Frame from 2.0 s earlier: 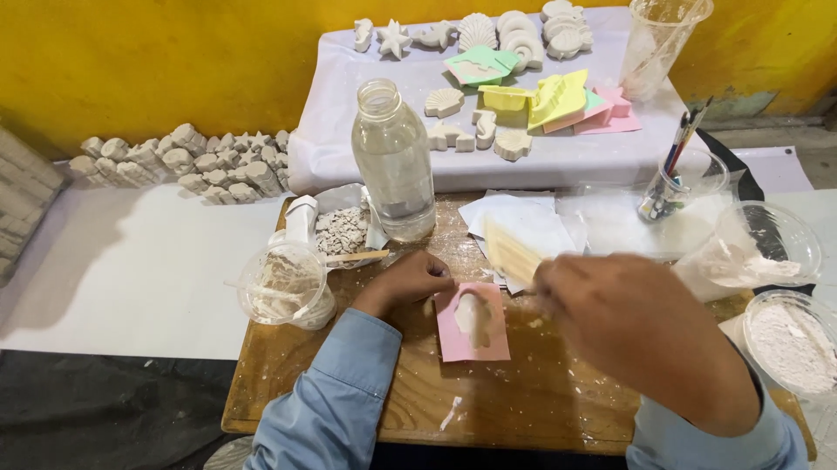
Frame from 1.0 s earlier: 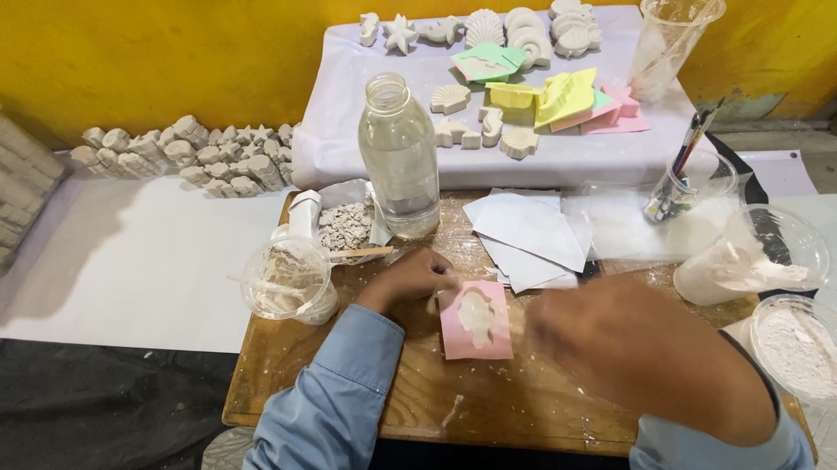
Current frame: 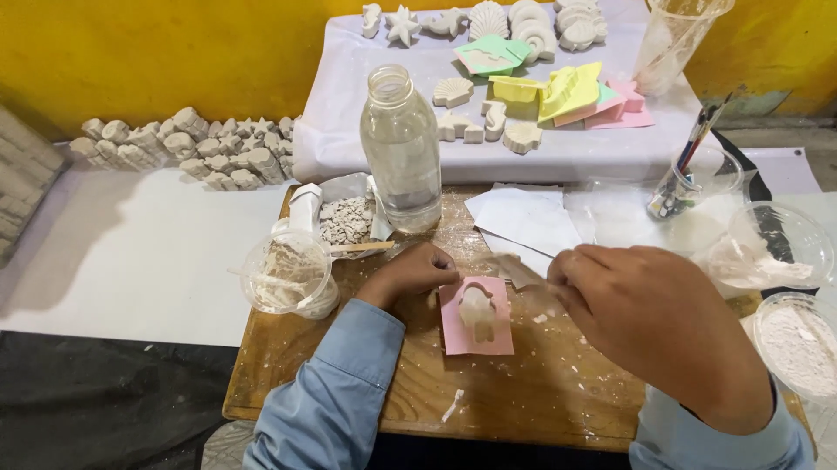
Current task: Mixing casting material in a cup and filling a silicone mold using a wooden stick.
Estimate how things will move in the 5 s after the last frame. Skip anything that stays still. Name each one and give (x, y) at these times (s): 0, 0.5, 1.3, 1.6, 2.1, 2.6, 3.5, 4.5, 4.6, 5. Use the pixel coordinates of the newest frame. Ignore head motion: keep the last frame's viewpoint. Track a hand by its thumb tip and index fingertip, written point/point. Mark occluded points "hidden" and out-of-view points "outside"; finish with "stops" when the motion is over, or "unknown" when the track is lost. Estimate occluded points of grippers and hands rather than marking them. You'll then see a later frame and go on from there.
flat board of wooden craft sticks: (521, 275) (511, 326) (505, 367) (511, 310) (499, 389) (501, 392) (509, 297) (498, 392) (522, 251) (492, 395)
right hand: (558, 287)/(570, 285) (560, 307)/(570, 306) (562, 332)/(565, 328) (557, 299)/(563, 296) (559, 340)/(561, 329) (561, 350)/(550, 327) (561, 293)/(575, 293) (551, 347)/(556, 333) (556, 312)/(566, 305) (545, 355)/(554, 343)

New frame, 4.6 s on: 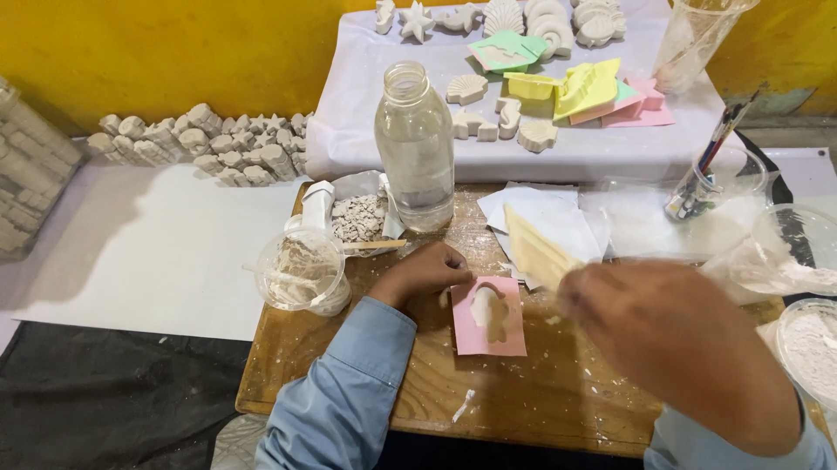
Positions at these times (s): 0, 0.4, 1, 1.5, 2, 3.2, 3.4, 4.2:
pink silicone mold filled with plaster: (488, 316) (486, 312) (479, 313) (483, 311) (485, 312) (481, 312) (484, 315) (477, 285)
flat board of wooden craft sticks: (539, 252) (506, 396) (522, 317) (514, 386) (515, 398) (523, 366) (518, 407) (529, 358)
left hand: (466, 280)/(448, 287) (467, 280)/(448, 286) (465, 281)/(450, 288) (466, 279)/(451, 289) (466, 281)/(455, 288) (469, 284)/(465, 286) (474, 285)/(467, 288) (464, 254)/(461, 256)
right hand: (573, 314)/(583, 308) (560, 358)/(570, 345) (584, 288)/(595, 291) (575, 333)/(571, 325) (565, 348)/(572, 336) (590, 324)/(591, 323) (572, 363)/(577, 350) (596, 317)/(597, 308)

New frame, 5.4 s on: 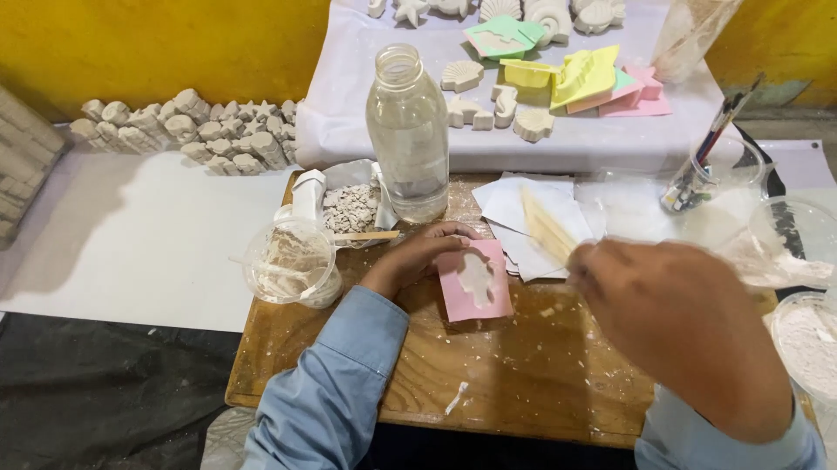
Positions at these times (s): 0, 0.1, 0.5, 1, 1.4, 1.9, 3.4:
flat board of wooden craft sticks: (549, 231) (505, 357) (549, 241) (545, 260) (513, 334) (539, 291) (518, 227)
right hand: (582, 276)/(600, 280) (560, 333)/(571, 329) (587, 267)/(611, 277) (595, 262)/(611, 270) (562, 335)/(565, 324) (567, 305)/(582, 305) (540, 184)/(544, 182)

